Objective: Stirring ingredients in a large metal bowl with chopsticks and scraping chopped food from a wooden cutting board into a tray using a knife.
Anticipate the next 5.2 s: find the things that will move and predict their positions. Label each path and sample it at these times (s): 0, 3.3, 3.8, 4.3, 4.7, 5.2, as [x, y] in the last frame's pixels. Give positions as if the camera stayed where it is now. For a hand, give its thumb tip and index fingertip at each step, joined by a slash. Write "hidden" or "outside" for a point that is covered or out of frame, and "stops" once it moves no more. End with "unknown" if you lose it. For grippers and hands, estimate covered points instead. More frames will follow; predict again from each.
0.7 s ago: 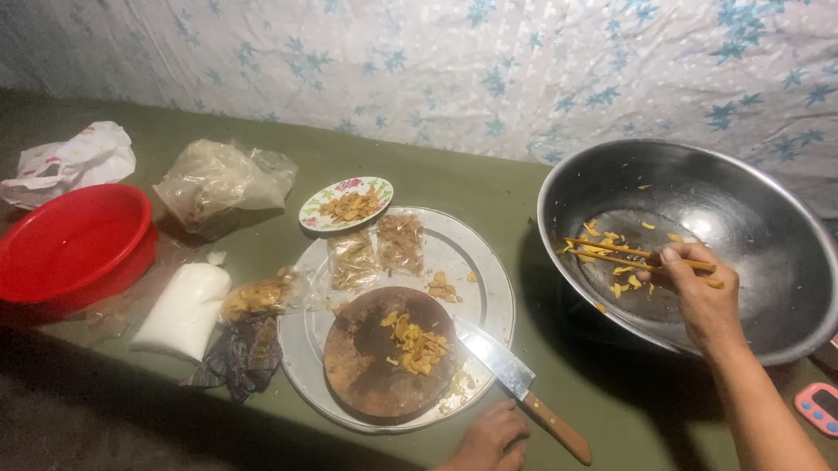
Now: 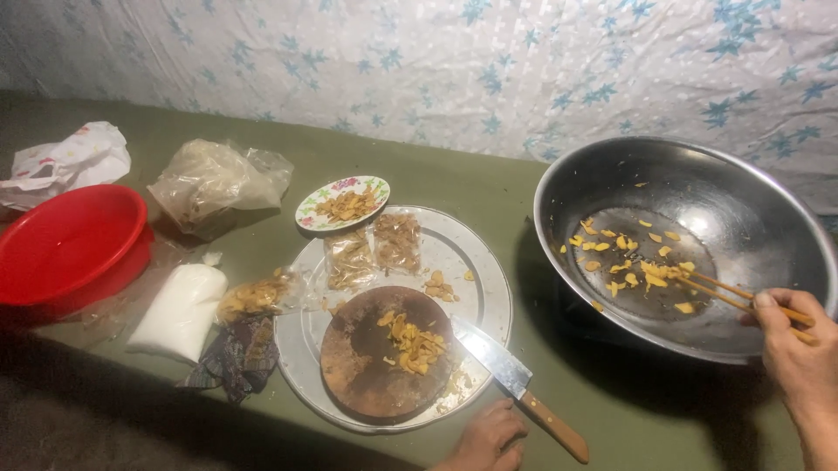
pair of wooden chopsticks: [740, 301] [672, 320] [672, 320] [672, 320] [672, 320] [697, 294]
left hand: [516, 448]/[523, 434] [527, 344]/[527, 324] [571, 245]/[546, 241] [568, 257]/[561, 261] stops

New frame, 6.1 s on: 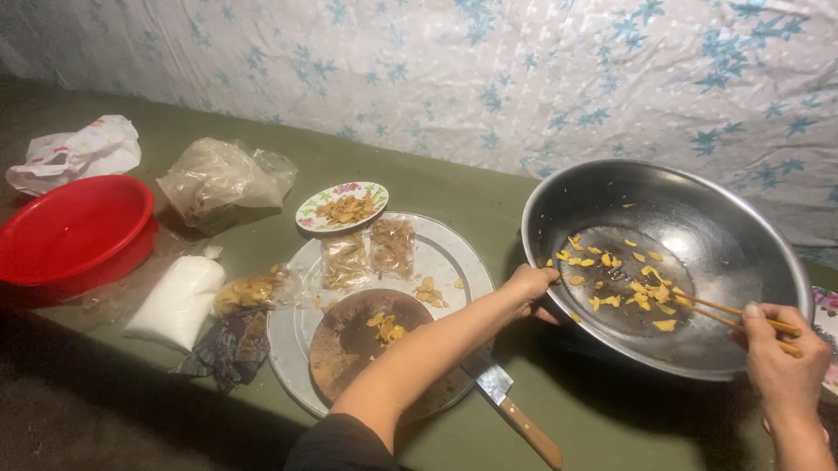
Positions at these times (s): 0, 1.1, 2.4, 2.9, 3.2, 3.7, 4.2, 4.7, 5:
large metal bowl: [666, 268] [646, 271] [430, 260] [435, 267] [431, 266] [433, 269] [438, 272] [425, 266] [423, 264]
pair of wooden chopsticks: [737, 321] [733, 286] [417, 300] [399, 281] [415, 346] [416, 324] [432, 307] [480, 329] [489, 299]
batch of yellow food slices: [625, 281] [599, 276] [397, 278] [393, 286] [398, 292] [397, 296] [404, 305] [395, 300] [394, 299]
left hand: [559, 277]/[556, 282] [531, 296]/[526, 289] [350, 355]/[324, 353] [354, 363]/[319, 364] [352, 363]/[317, 365] [353, 368]/[320, 365] [359, 371]/[321, 371] [351, 368]/[334, 356] [350, 369]/[317, 369]
right hand: [751, 307]/[748, 314] [748, 278]/[745, 285] [431, 315]/[428, 309] [409, 300]/[407, 295] [426, 358]/[424, 352] [425, 343]/[424, 334] [445, 330]/[443, 319] [497, 346]/[488, 341] [504, 316]/[499, 307]

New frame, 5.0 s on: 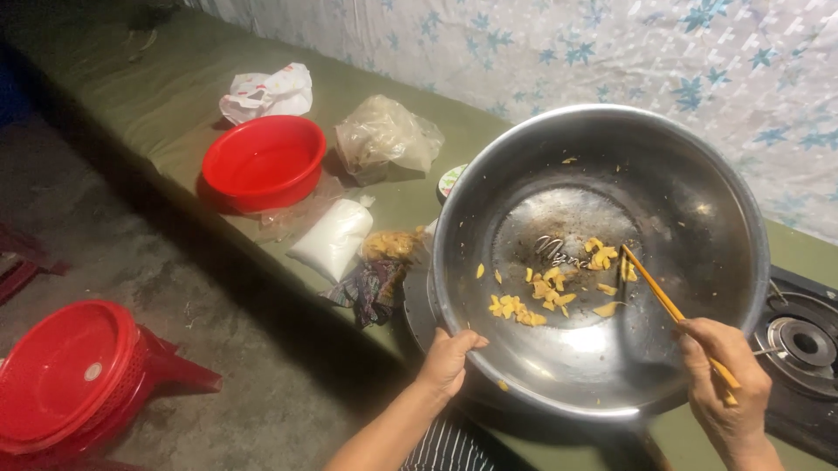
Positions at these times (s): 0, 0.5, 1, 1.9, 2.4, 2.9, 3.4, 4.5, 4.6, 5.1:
large metal bowl: [600, 260] [592, 254] [593, 251] [587, 247] [576, 241] [570, 240] stops
pair of wooden chopsticks: [678, 318] [616, 362] [658, 304] [668, 329] [625, 358] [650, 338] [632, 349] [633, 339] [626, 345] [635, 340]
batch of yellow food slices: [553, 288] [536, 294] [533, 298] [526, 297] [520, 292] [517, 294] stops
left hand: [483, 342]/[441, 332] [481, 338]/[445, 327] [479, 339]/[450, 326] [477, 335]/[457, 320] [473, 331]/[454, 315] [470, 331]/[446, 318] [468, 332]/[449, 316] [467, 331]/[439, 321] stops
right hand: [688, 341]/[683, 329] [634, 381]/[617, 368] [667, 324]/[663, 314] [678, 351]/[668, 343] [639, 388]/[630, 374] [660, 363]/[650, 352] [633, 366]/[623, 359] [634, 362]/[630, 354] [628, 370]/[623, 361] [639, 359]/[630, 355]

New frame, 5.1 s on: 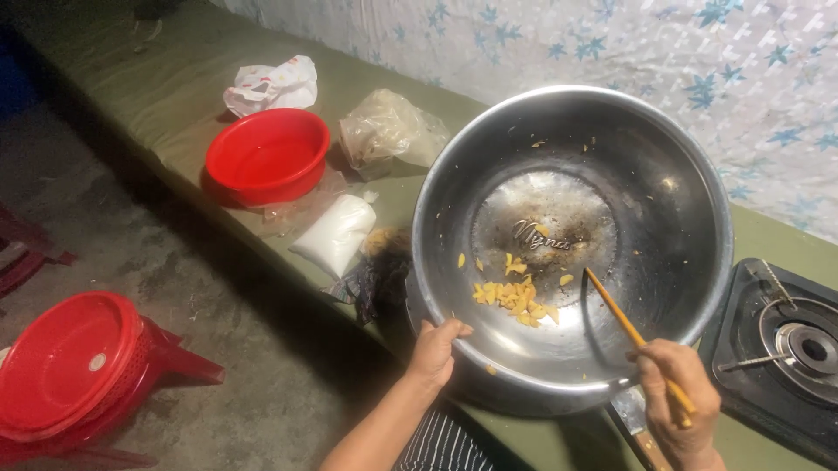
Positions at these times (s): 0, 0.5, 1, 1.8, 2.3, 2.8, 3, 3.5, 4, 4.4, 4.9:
large metal bowl: [572, 238] [575, 240] [586, 242] [593, 248] [590, 250] [588, 253] [588, 250] [588, 246] [604, 249] [617, 254] [612, 249]
pair of wooden chopsticks: [639, 343] [619, 344] [593, 324] [610, 306] [604, 330] [583, 341] [616, 327] [625, 319] [626, 321] [594, 310] [583, 312]
batch of yellow food slices: [515, 297] [516, 298] [521, 300] [523, 305] [521, 306] [519, 309] [523, 308] [526, 306] [534, 308] [541, 312] [536, 307]
left hand: [467, 329]/[439, 320] [468, 330]/[433, 322] [478, 330]/[436, 322] [478, 333]/[455, 315] [480, 335]/[434, 325] [477, 336]/[434, 330] [478, 336]/[436, 330] [479, 339]/[466, 324] [485, 341]/[472, 324] [492, 343]/[469, 329] [492, 338]/[478, 325]
right hand: [643, 362]/[634, 358] [625, 369]/[616, 360] [603, 351]/[595, 339] [612, 332]/[609, 321] [618, 351]/[602, 347] [599, 358]/[584, 348] [633, 345]/[622, 343] [660, 317]/[648, 325] [668, 318]/[646, 320] [626, 311]/[613, 313] [617, 319]/[603, 315]

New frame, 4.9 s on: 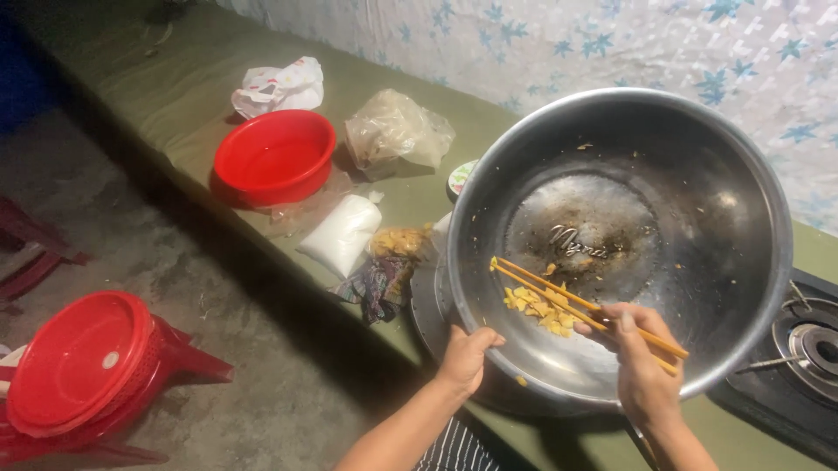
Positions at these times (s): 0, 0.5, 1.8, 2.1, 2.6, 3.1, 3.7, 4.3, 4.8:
large metal bowl: [619, 249] [596, 226] [578, 195] [569, 187] [571, 192] [580, 205] [581, 214] [567, 187] [539, 137]
pair of wooden chopsticks: [589, 313] [616, 346] [584, 288] [599, 310] [612, 320] [627, 286] [623, 312] [556, 347] [550, 268]
batch of yellow food slices: [542, 307] [537, 292] [546, 273] [540, 273] [539, 281] [549, 292] [549, 299] [543, 276] [526, 224]
left hand: [497, 339]/[483, 325] [488, 321]/[467, 308] [473, 295]/[430, 292] [469, 290]/[438, 287] [468, 293]/[430, 292] [471, 305]/[445, 296] [471, 312]/[453, 301] [467, 288]/[437, 284] [455, 237]/[432, 234]
right hand: [624, 320]/[610, 316] [635, 343]/[621, 348] [600, 299]/[593, 294] [613, 316]/[601, 314] [631, 325]/[619, 321] [647, 299]/[641, 292] [643, 321]/[632, 317] [569, 376]/[558, 351] [562, 285]/[555, 273]

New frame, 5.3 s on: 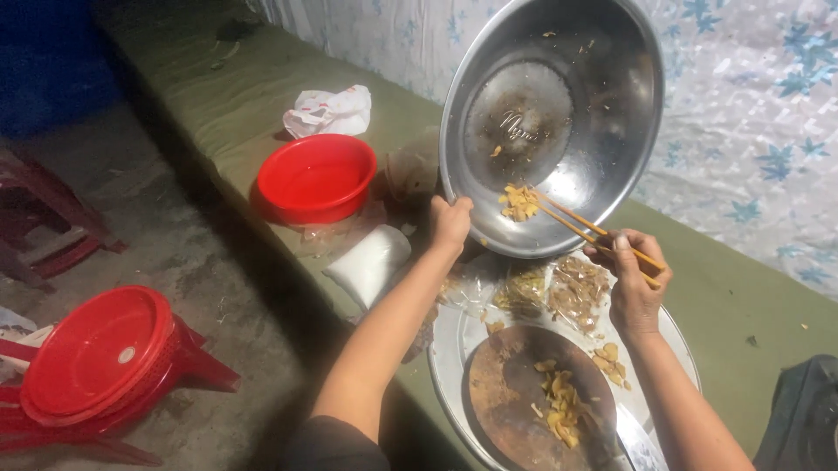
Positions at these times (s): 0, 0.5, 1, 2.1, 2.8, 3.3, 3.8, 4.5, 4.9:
large metal bowl: [551, 120] [537, 120] [535, 125] [548, 121] [552, 117] [544, 117] [539, 115] [516, 113] [488, 112]
pair of wooden chopsticks: [596, 235] [531, 222] [533, 231] [524, 230] [543, 208] [559, 233] [527, 244] [542, 251] [563, 252]
batch of yellow food slices: [520, 203] [502, 192] [515, 201] [526, 204] [528, 218] [530, 221] [530, 225] stops
left hand: [472, 206]/[450, 200] [465, 192]/[453, 186] [462, 198]/[456, 193] [464, 203]/[462, 207] [462, 203]/[462, 211] [459, 204]/[460, 212] [460, 202]/[459, 209] [446, 203]/[446, 203] [438, 203]/[433, 195]
right hand: [621, 237]/[614, 235] [533, 224]/[530, 218] [534, 233]/[531, 227] [518, 237]/[520, 235] [549, 212]/[547, 213] [563, 231]/[561, 237] [530, 251]/[526, 251] [539, 264]/[540, 261] [563, 255]/[562, 256]

